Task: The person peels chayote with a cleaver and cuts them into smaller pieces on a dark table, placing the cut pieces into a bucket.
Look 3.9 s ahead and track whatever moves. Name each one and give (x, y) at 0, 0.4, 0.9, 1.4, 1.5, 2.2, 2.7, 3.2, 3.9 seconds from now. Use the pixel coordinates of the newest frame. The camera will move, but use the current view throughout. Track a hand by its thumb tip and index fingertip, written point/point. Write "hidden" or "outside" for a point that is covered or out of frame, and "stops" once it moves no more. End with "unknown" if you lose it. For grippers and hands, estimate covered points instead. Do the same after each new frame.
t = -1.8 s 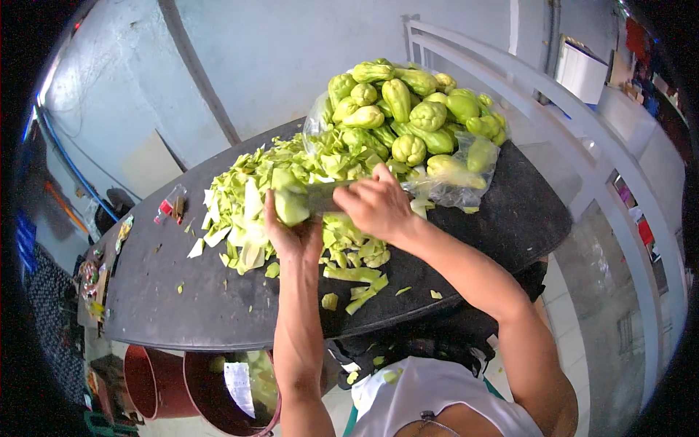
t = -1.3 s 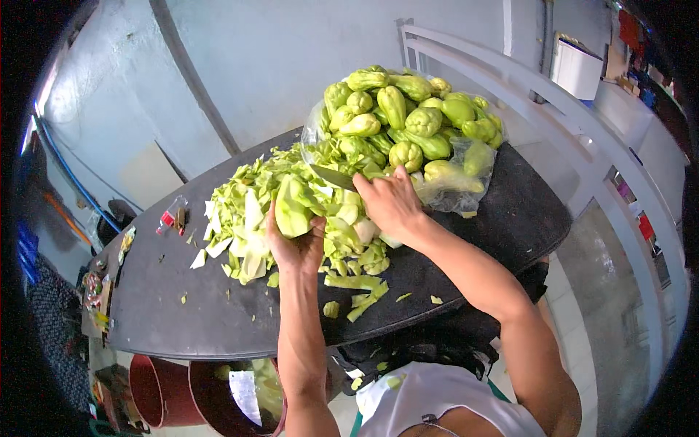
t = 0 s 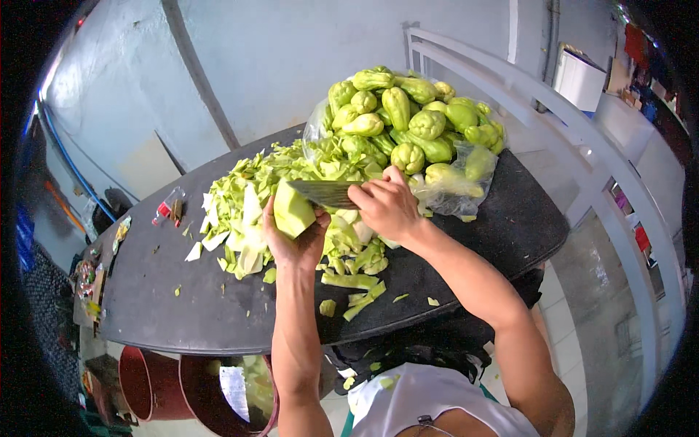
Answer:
cleaver with wooden handle: (325, 193) (344, 182) (329, 204) (311, 219) (311, 223) (306, 226) (318, 220) (322, 211) (337, 192)
peeled chayote piece: (293, 210) (300, 206) (299, 208) (286, 213) (288, 213) (299, 218) (305, 223) (312, 221) (332, 215)
left hand: (270, 197)/(292, 182) (278, 193)/(304, 183) (315, 210)/(295, 186) (259, 200)/(273, 194) (257, 202)/(273, 196) (270, 205)/(280, 202) (274, 207)/(285, 203) (283, 205)/(292, 197) (292, 194)/(317, 192)
right hand: (361, 194)/(359, 195) (365, 192)/(368, 188) (352, 209)/(353, 195) (340, 231)/(343, 218) (338, 239)/(338, 224) (331, 237)/(337, 234) (327, 241)/(341, 230) (324, 247)/(341, 222) (332, 251)/(336, 187)

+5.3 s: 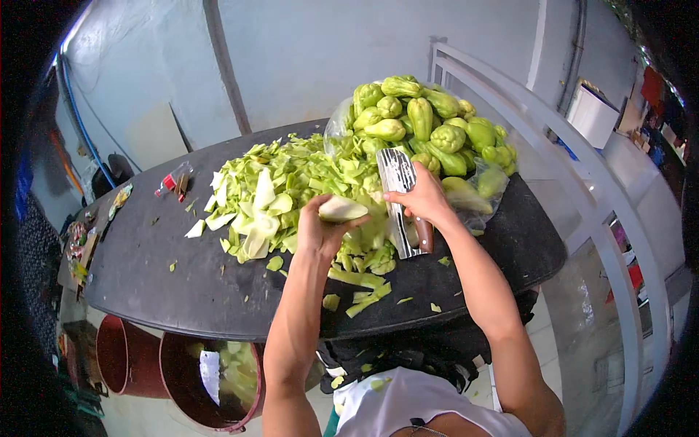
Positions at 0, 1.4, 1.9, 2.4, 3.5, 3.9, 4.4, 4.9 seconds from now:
cleaver with wooden handle: (400, 197) (362, 211) (364, 210) (365, 209) (314, 246) (316, 239) (303, 220) (328, 177)
peeled chayote piece: (342, 210) (306, 196) (323, 202) (337, 211) (281, 210) (289, 209) (306, 207) hidden
left hand: (326, 196)/(335, 191) (275, 179)/(301, 169) (294, 180)/(318, 173) (308, 181)/(341, 176) (239, 216)/(267, 192) (246, 215)/(278, 196) (263, 204)/(299, 189) (323, 184)/(323, 177)
right hand: (389, 193)/(406, 176) (365, 206)/(369, 203) (366, 205)/(371, 204) (367, 201)/(373, 204) (344, 255)/(349, 253) (343, 251)/(348, 250) (336, 235)/(344, 232) (344, 198)/(356, 194)

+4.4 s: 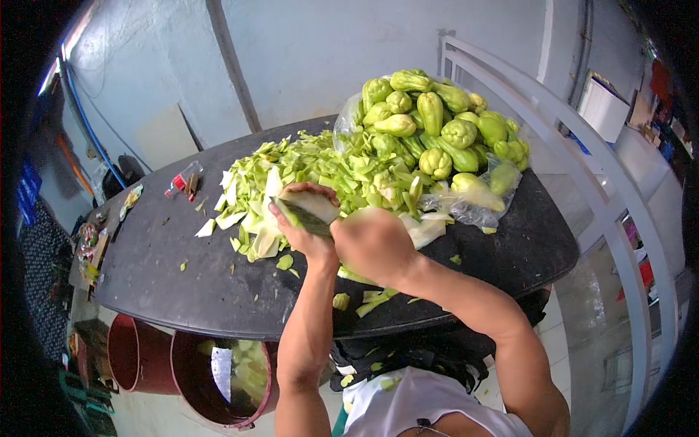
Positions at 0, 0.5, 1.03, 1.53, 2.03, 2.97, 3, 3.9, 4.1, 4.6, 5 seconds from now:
cleaver with wooden handle: (309, 221) (334, 175) (385, 157) (399, 148) (408, 147) (377, 192) (373, 197) (367, 205) (372, 199) (377, 185) (312, 239)
peeled chayote half: hidden hidden (365, 226) (365, 226) (369, 222) (319, 185) (319, 186) (330, 198) (343, 204) (312, 194) (282, 203)
left hand: (268, 205)/(304, 188) (330, 182)/(329, 175) (427, 341)/(429, 332) (396, 318)/(403, 309) (375, 230)/(351, 195) (288, 177)/(311, 161) (290, 177)/(311, 161) (302, 179)/(326, 170) (312, 181)/(336, 173) (283, 182)/(310, 168) (244, 210)/(266, 182)
right hand: (343, 235)/(351, 232) (351, 197)/(363, 193) (388, 163)/(400, 164) (404, 158)/(414, 160) (414, 158)/(423, 161) (385, 190)/(391, 189) (380, 194)/(385, 196) (371, 204)/(376, 203) (372, 199)/(379, 204) (377, 188)/(384, 195) (344, 250)/(348, 246)

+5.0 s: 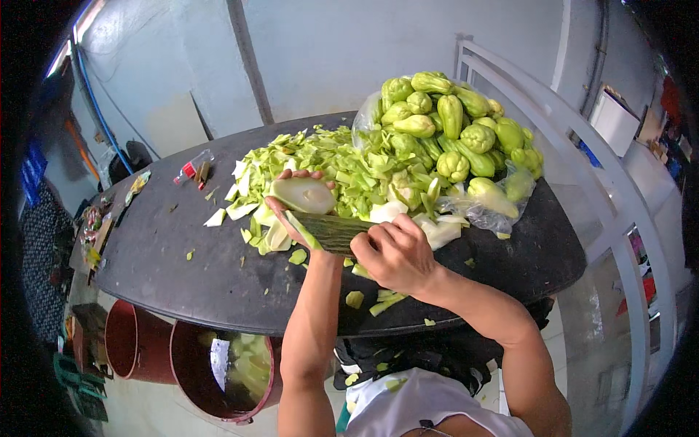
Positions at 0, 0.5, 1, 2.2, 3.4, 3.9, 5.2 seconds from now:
cleaver with wooden handle: (333, 234) (333, 225) (326, 216) (423, 154) (407, 174) (516, 133) (376, 144)
peeled chayote half: (303, 196) (317, 194) (328, 194) (334, 200) hidden hidden hidden
whole green chayote: (404, 144) (404, 144) (404, 144) (404, 144) (404, 144) (411, 144) (343, 158)
left hand: (262, 200)/(287, 174) (273, 200)/(304, 175) (291, 193)/(316, 173) (332, 202)/(317, 178) (336, 215)/(357, 176) (401, 155)/(403, 126) (355, 172)/(338, 151)
right hand: (365, 246)/(369, 243) (363, 244)/(367, 240) (361, 237)/(363, 231) (429, 165)/(436, 159) (418, 184)/(391, 167) (507, 140)/(511, 137) (397, 177)/(399, 168)

